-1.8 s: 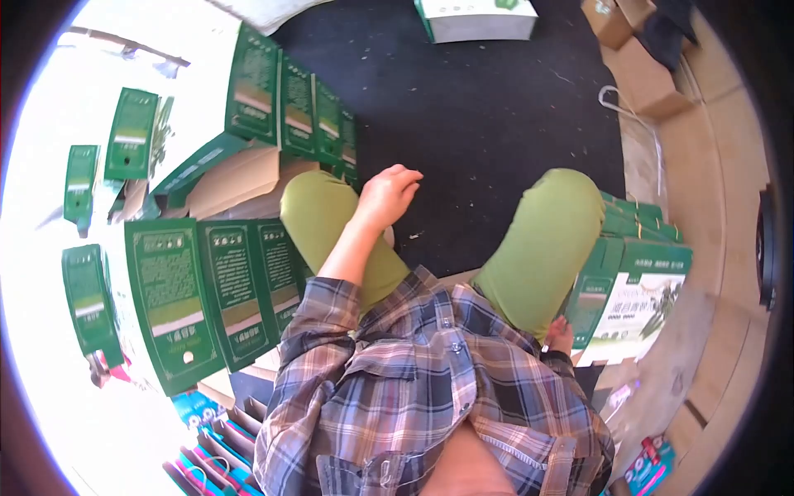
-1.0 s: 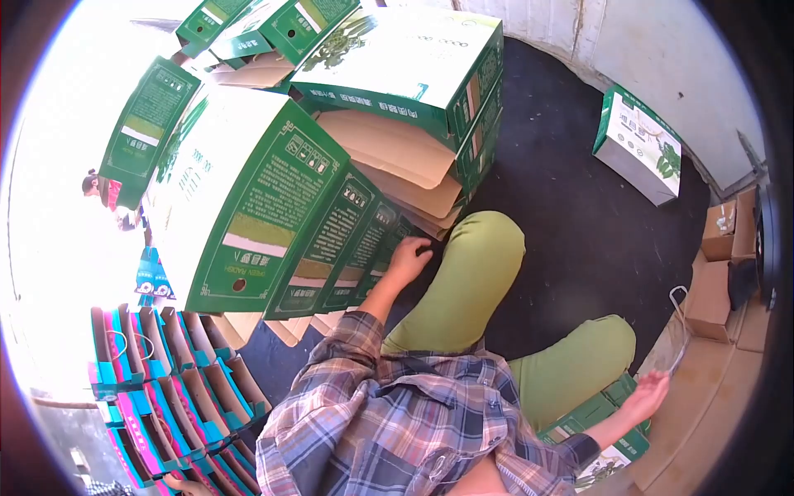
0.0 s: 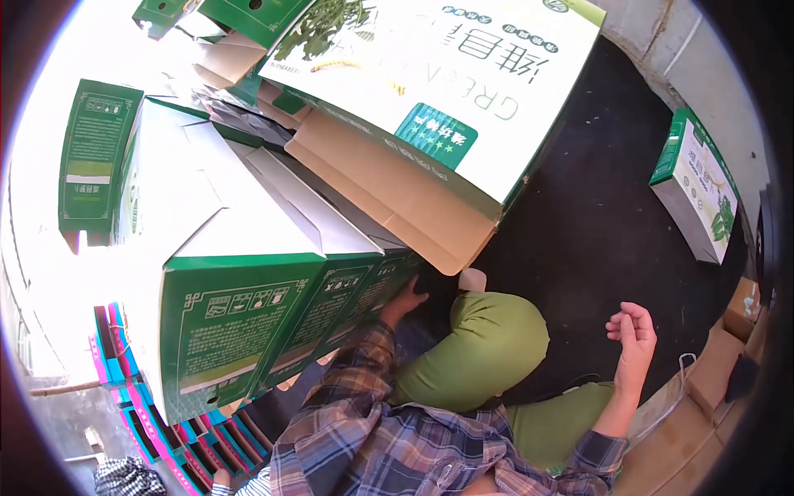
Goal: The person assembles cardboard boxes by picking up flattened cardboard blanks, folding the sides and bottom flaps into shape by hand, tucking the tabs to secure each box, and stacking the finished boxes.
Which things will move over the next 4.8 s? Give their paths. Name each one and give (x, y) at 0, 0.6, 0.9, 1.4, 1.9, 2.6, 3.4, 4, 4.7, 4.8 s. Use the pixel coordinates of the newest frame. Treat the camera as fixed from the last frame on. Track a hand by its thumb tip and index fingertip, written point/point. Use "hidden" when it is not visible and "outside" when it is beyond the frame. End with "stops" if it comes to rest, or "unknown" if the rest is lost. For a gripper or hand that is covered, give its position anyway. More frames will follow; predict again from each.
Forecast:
stack of green and white boxes: (267, 279) (260, 284) (261, 266) (272, 253) (264, 348) stops
assembled green and white box: (434, 81) (434, 81) (434, 81) (434, 81) (434, 81) (443, 55) (109, 84) (84, 286) (97, 258) (96, 260)
left hand: (429, 294)/(418, 274) (420, 288)/(410, 269) (418, 286)/(409, 267) (418, 290)/(414, 272) (458, 311)/(467, 291) (383, 75)/(393, 81) unknown
right hand: (627, 313)/(622, 306) (620, 313)/(618, 304) (642, 323)/(641, 313) (631, 420)/(633, 414) (560, 438)/(562, 434) (558, 424)/(557, 421) (570, 413)/(567, 409) (596, 389)/(596, 383) (593, 400)/(594, 393) (598, 401)/(600, 395)

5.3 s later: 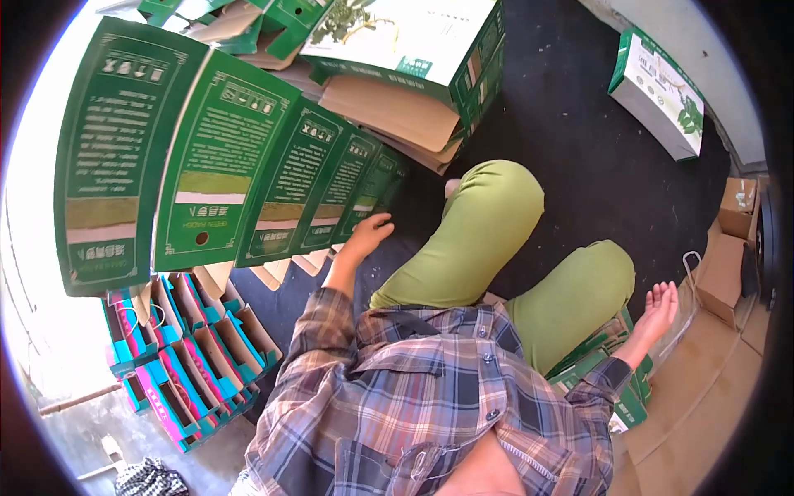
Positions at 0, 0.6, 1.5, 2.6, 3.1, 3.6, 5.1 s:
stack of green and white boxes: (285, 180) (267, 163) (255, 172) (253, 160) stops
assembled green and white box: (122, 155) (88, 175) (81, 209) (97, 160) (158, 142) stops
left hand: (395, 232)/(393, 220) (373, 203)/(379, 201) (350, 192)/(349, 188) (340, 176)/(336, 173) (456, 247)/(456, 242) (612, 203)/(623, 191) (630, 243)/(641, 236)
right hand: (669, 291)/(671, 282) (665, 210)/(664, 202) (659, 209)/(658, 203) (678, 261)/(678, 255) (630, 324)/(630, 320) (590, 366)/(587, 362) (567, 387)/(565, 383)

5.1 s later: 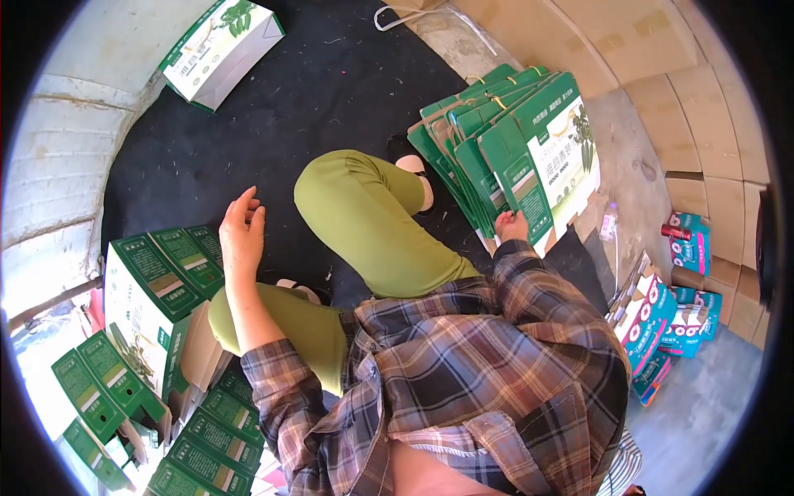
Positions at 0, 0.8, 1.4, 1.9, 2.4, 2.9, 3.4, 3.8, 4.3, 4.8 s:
green and white carton with yellow handle: (546, 161) (528, 176) outside (183, 139) (166, 232) (201, 228) (196, 215) (184, 214) (198, 220) (207, 213)
left hand: (259, 209)/(254, 188) (247, 210)/(239, 189) (190, 229)/(176, 216) (148, 261)/(141, 257) (135, 283)/(133, 278) (158, 258)/(155, 257) (154, 263)/(145, 266) (151, 269)/(143, 271) (188, 265)/(161, 259) (197, 241)/(170, 216)
right hand: (519, 210)/(513, 212) (602, 177)/(591, 171) (410, 17)/(410, 7) (277, 38)/(266, 31) (315, 28)/(306, 20) (283, 58)/outside (312, 50)/outside (314, 56)/(308, 15) (293, 78)/(276, 48) (292, 77)/(278, 46)

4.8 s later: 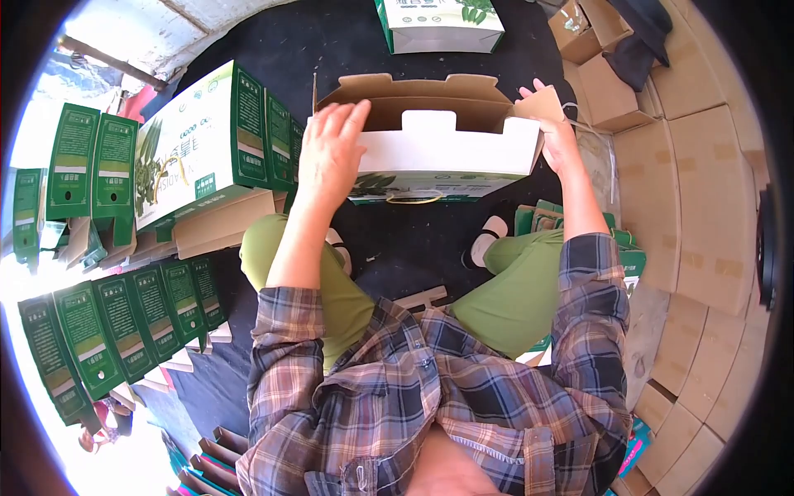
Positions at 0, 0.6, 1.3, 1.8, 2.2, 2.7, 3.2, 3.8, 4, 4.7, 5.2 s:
green and white carton with yellow handle: (428, 143) (427, 145) (423, 143) (415, 151) (416, 154) (414, 155) (420, 166) (427, 119) (422, 133) (406, 147) (403, 147)
left hand: (359, 145)/(365, 103) (360, 150)/(368, 108) (363, 150)/(371, 103) (355, 135)/(355, 126) (365, 148)/(345, 102) (368, 150)/(353, 111) (308, 120)/(315, 133) (297, 135)/(309, 129) (311, 141)/(325, 148) (327, 140)/(321, 135) (325, 162)/(311, 123)
right hand: (532, 115)/(535, 82) (531, 118)/(533, 81) (500, 135)/(489, 101) (498, 134)/(491, 91) (497, 140)/(478, 116) (473, 147)/(475, 103) (525, 115)/(516, 121) (548, 107)/(533, 113) (520, 131)/(511, 126) (506, 127)/(497, 127) (475, 143)/(486, 111)

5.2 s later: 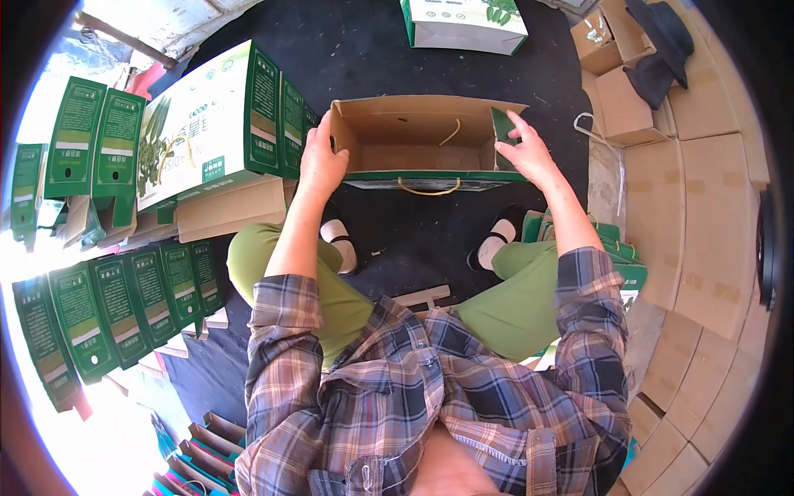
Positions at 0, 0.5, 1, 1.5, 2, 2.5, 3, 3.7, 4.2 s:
green and white carton with yellow handle: (424, 144) (430, 144) (431, 145) (428, 149) (427, 149) (419, 148) (446, 111) (153, 178) (203, 277)
left hand: (342, 153)/(330, 111) (372, 156)/(350, 116) (363, 155)/(345, 126) (372, 180)/(374, 139) (370, 181)/(375, 143) (380, 171)/(391, 140) (414, 165)/(389, 117) (159, 291)/(162, 257) (228, 353)/(230, 335)
right hand: (496, 146)/(509, 115) (495, 146)/(510, 110) (505, 133)/(510, 122) (496, 185)/(490, 143) (495, 183)/(488, 145) (492, 184)/(484, 137) (599, 113)/(603, 103) (566, 106)/(563, 95) (535, 110)/(532, 99)

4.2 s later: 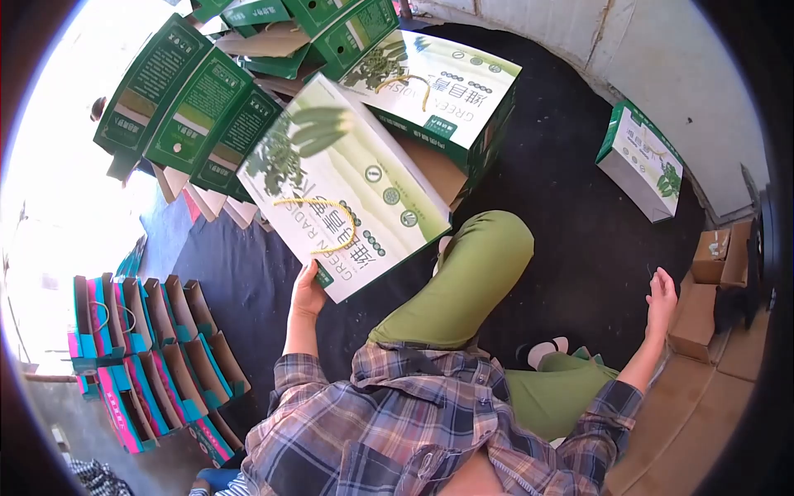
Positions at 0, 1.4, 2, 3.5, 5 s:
green and white carton with yellow handle: (345, 188) (341, 227) (348, 224) (332, 207) (332, 207)
green and white carton blank with yellow handle: (612, 451) (612, 451) (612, 451) (570, 458) (650, 230)
left hand: (313, 260)/(324, 249) (329, 260)/(339, 258) (359, 242)/(351, 231) (566, 285)/(575, 284) (550, 136)/(532, 118)
right hand: (657, 276)/(659, 268) (635, 373)/(638, 369) (561, 404)/(562, 402) (541, 455)/(541, 446) (695, 331)/(697, 317)

